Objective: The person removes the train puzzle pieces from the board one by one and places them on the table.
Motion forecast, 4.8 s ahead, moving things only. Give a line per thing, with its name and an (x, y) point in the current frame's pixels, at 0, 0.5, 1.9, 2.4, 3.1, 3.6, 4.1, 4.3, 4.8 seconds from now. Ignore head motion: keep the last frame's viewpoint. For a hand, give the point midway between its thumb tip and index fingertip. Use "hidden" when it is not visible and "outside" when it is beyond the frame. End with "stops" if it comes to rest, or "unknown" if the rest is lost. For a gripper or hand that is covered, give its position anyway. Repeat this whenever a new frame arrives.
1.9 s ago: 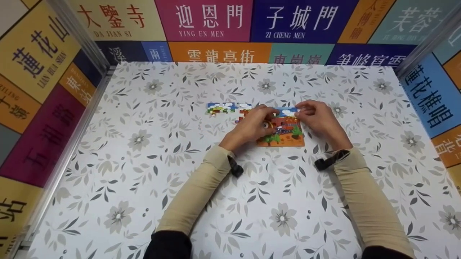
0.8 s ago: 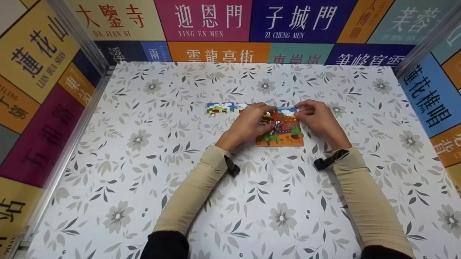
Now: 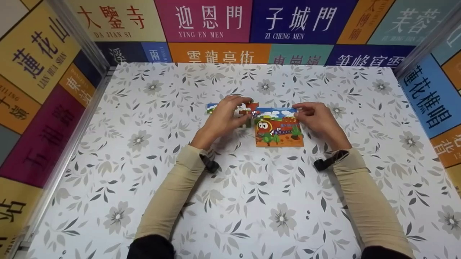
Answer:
red train-body puzzle piece: (249, 109) (234, 115) (228, 123) stops
left hand: (256, 105) (237, 110) (232, 119) (247, 119) (277, 131) (276, 128) (274, 125) (272, 123) (272, 120)

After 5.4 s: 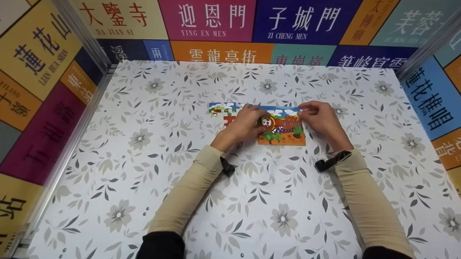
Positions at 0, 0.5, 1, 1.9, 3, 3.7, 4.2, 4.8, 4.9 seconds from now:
train-face puzzle piece: (267, 123) (267, 123) (263, 118) (234, 113) (214, 118) stops
left hand: (274, 120) (275, 121) (267, 115) (239, 110) (218, 117) (217, 120) (218, 121) (223, 113) (228, 113)

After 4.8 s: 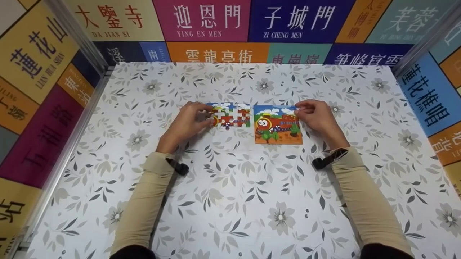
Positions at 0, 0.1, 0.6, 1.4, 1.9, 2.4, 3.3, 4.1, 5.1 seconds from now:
orange corner puzzle piece with cactus and rock: (293, 135) (293, 135) (293, 135) (293, 135) (293, 135) (294, 135) (293, 133) (265, 123) (244, 132)
left hand: (219, 114) (225, 113) (258, 121) (292, 131) (294, 130) (294, 129) (297, 128) (267, 118) (247, 129)

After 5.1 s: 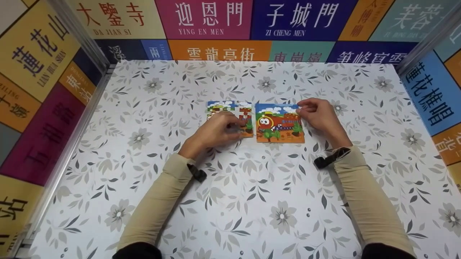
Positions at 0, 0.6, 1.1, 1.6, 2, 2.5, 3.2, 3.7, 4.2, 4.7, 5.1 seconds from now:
orange edge puzzle piece with small cactus: (280, 137) (280, 137) (280, 137) (280, 137) (280, 137) (280, 137) (280, 137) (280, 136) (280, 135) (274, 130) (264, 126)
left hand: (249, 128) (248, 132) (250, 132) (270, 131) (281, 128) (285, 131) (286, 129) (288, 130) (287, 130) (279, 123) (268, 121)

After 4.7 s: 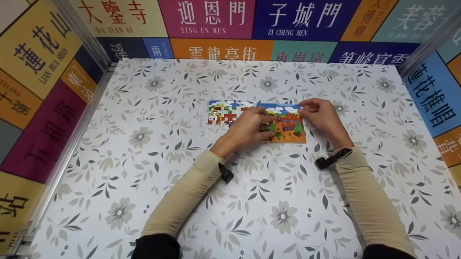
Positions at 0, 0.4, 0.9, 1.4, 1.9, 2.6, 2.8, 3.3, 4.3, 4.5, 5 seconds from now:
orange edge puzzle piece with small cactus: (276, 130) (265, 126) (252, 124) (240, 122) (231, 125) (230, 135) (230, 135) (229, 135) hidden hidden hidden
left hand: (281, 123) (270, 121) (257, 119) (246, 118) (237, 122) (235, 131) (235, 132) (234, 133) (249, 131) (257, 132) (273, 131)

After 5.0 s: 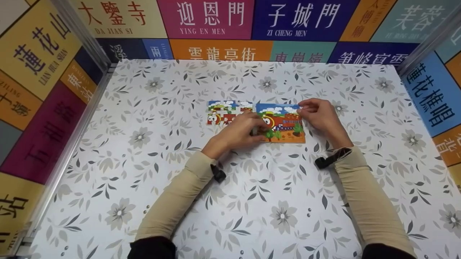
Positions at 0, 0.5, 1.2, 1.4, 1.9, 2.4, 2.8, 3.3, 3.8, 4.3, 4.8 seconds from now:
orange corner puzzle piece with green foliage: (267, 135) (267, 135) (267, 135) (267, 135) (267, 135) (268, 134) (268, 133) (261, 129) (251, 122) (238, 121) (226, 120)
left hand: (272, 131) (276, 130) (276, 130) (276, 129) (276, 129) (276, 130) (275, 130) (268, 124) (257, 117) (247, 116) (242, 117)

